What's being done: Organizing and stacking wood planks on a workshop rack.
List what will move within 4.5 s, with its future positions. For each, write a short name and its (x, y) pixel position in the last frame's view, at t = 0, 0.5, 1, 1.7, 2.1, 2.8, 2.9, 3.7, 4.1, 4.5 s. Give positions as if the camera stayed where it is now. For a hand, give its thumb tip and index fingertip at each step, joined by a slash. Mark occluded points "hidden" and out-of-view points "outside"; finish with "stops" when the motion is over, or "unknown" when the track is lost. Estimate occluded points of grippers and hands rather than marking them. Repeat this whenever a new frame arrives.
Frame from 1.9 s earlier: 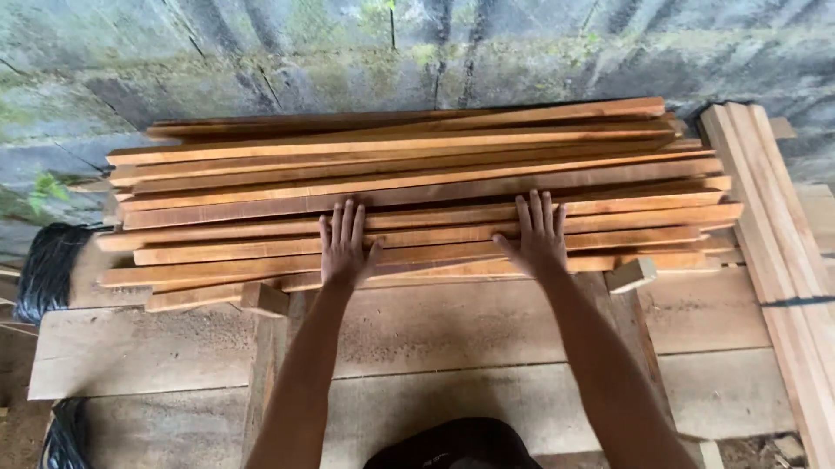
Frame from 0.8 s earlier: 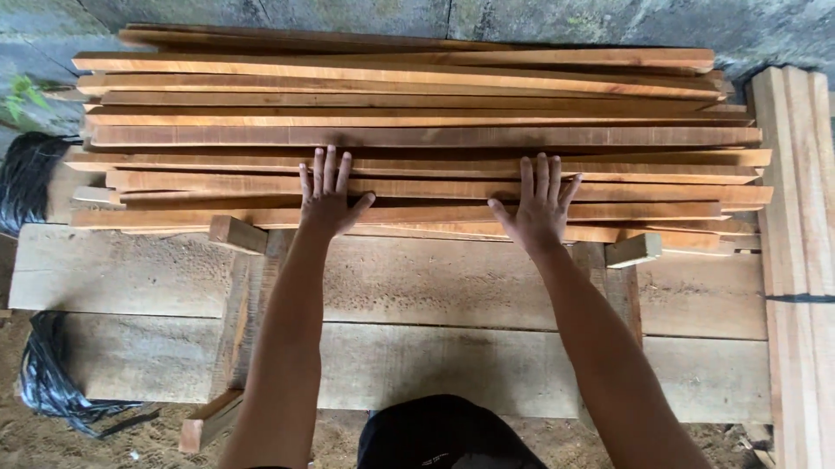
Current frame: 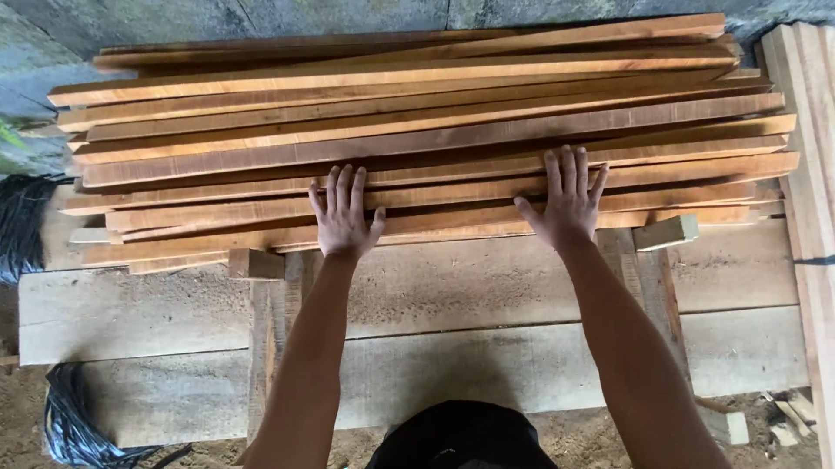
long orange wood plank with a dark mark: (437, 173) (437, 173) (437, 173) (426, 178) (435, 183) (442, 182) (439, 181) (459, 183) (453, 187) (454, 196)
left hand: (379, 211)/(362, 169) (377, 211)/(362, 168) (374, 210)/(358, 171) (377, 209)/(362, 173) (381, 197)/(358, 177) (363, 189)/(333, 177) (365, 188)/(334, 175) (346, 202)/(346, 179) (340, 189)/(334, 181) (371, 221)/(341, 198)
right hand: (519, 204)/(547, 152) (517, 206)/(549, 157) (517, 206)/(545, 157) (517, 196)/(543, 165) (520, 193)/(549, 166) (538, 190)/(564, 176) (546, 189)/(571, 174) (576, 195)/(603, 169) (595, 191)/(608, 177) (578, 207)/(609, 180)

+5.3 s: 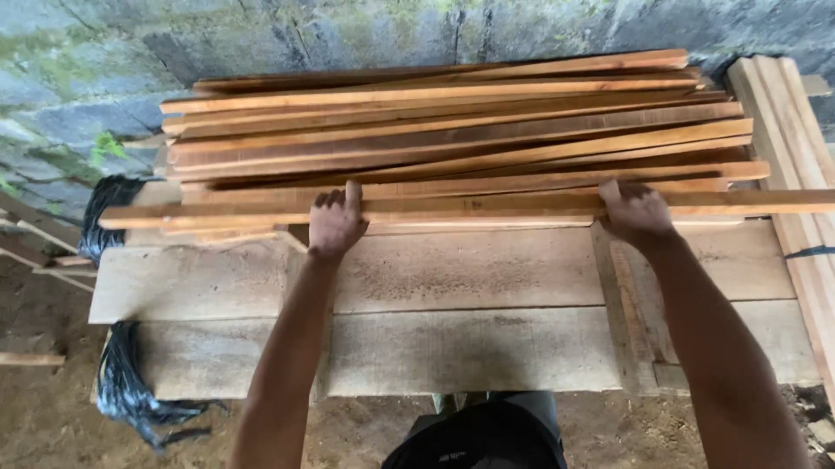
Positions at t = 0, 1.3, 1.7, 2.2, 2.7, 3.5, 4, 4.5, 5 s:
long orange wood plank with a dark mark: (470, 207) (462, 250) (460, 268) (457, 260) stops
left hand: (354, 213)/(352, 193) (385, 263)/(363, 247) (389, 282)/(379, 260) (401, 264)/(377, 261) (403, 272)/(381, 258) stops
right hand: (596, 211)/(607, 196) (548, 255)/(565, 234) (544, 274)/(553, 254) (536, 262)/(555, 253) (530, 263)/(556, 250) stops

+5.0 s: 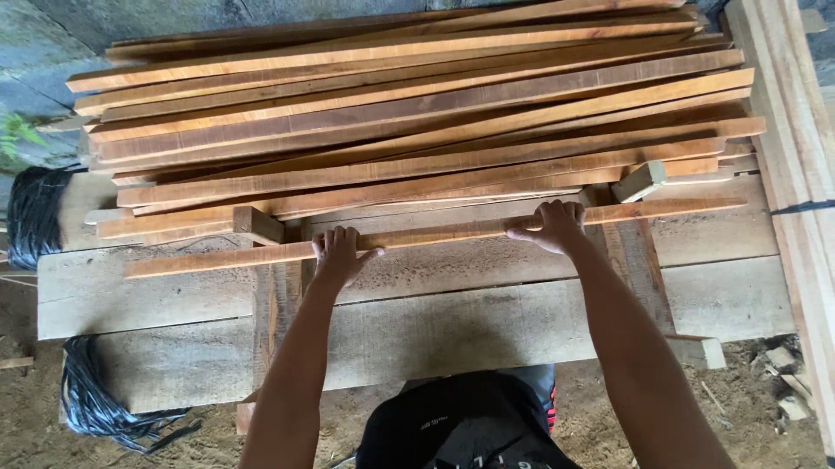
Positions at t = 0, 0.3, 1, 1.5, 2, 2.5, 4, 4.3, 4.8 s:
left hand: (379, 254)/(356, 240) (377, 251)/(353, 238) (381, 252)/(357, 242) (384, 248)/(361, 238) (390, 255)/(363, 238) (376, 256)/(357, 233) (388, 258)/(357, 262) (384, 256)/(363, 251) (379, 241)/(361, 252)
right hand: (510, 234)/(536, 217) (510, 243)/(536, 217) (515, 245)/(538, 217) (518, 242)/(541, 214) (525, 244)/(544, 215) (533, 236)/(547, 212) (528, 244)/(553, 237) (524, 245)/(551, 238) (521, 243)/(553, 236)

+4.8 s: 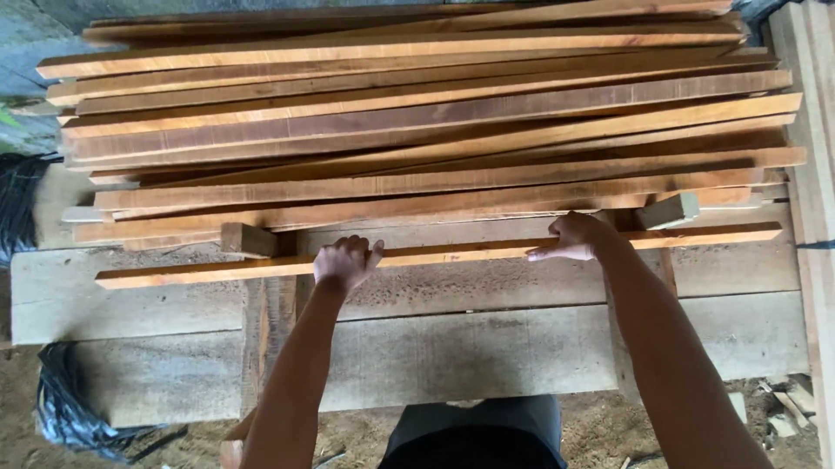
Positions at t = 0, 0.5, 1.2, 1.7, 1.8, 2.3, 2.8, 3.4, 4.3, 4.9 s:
left hand: (380, 248)/(359, 259) (380, 241)/(362, 255) (383, 245)/(366, 265) (386, 246)/(370, 259) (385, 246)/(370, 264) (385, 246)/(375, 260) (359, 237)/(345, 252) (359, 239)/(351, 254) (380, 251)/(371, 251) (375, 249)/(378, 237)
right hand: (533, 260)/(568, 253) (531, 251)/(549, 235) (541, 264)/(549, 252) (546, 263)/(546, 243) (545, 260)/(549, 242) (472, 274)/(492, 257) (509, 231)/(529, 245) (523, 225)/(549, 242) (522, 226)/(538, 236) (526, 227)/(537, 231)

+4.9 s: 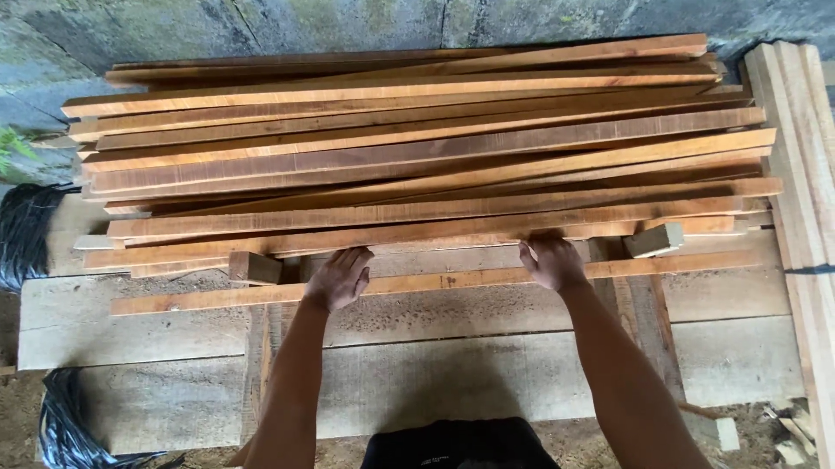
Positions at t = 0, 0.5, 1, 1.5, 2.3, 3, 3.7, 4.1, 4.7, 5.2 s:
long brownish-orange wood plank: (446, 210) (446, 210) (446, 210) (446, 210) (446, 210) (443, 209) (438, 221) (430, 226) (441, 236) (436, 265)
left hand: (367, 267)/(371, 256) (357, 266)/(362, 254) (355, 263)/(363, 249) (353, 259)/(361, 249) (361, 253)/(362, 246) (349, 235)/(326, 207) (357, 236)/(334, 218) (337, 223)/(324, 214) (325, 247)/(301, 221) (320, 275)/(297, 243)
right hand: (516, 245)/(528, 249) (518, 241)/(531, 250) (520, 242)/(532, 250) (524, 239)/(534, 250) (520, 243)/(533, 251) (499, 210)/(520, 192) (504, 224)/(527, 200) (526, 227)/(538, 205) (563, 231)/(582, 206) (575, 256)/(589, 230)

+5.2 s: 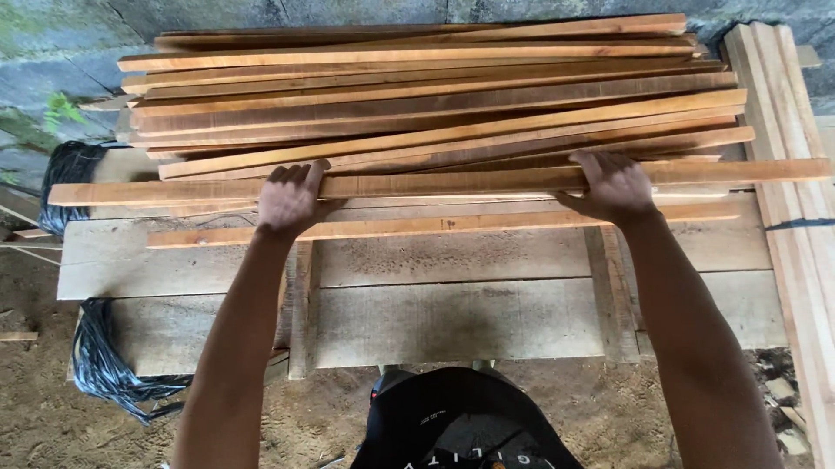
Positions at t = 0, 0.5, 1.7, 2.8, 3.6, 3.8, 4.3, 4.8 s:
long brownish-orange wood plank: (441, 184) (443, 201) (441, 222) (447, 223) (439, 213) stops
left hand: (338, 203)/(319, 171) (340, 213)/(330, 195) (357, 237)/(344, 224) (410, 240)/(393, 229) (409, 232)/(390, 220) stops
right hand: (566, 191)/(577, 162) (558, 198)/(568, 180) (528, 229)/(532, 210) (503, 235)/(520, 223) (499, 225)/(517, 216) stops

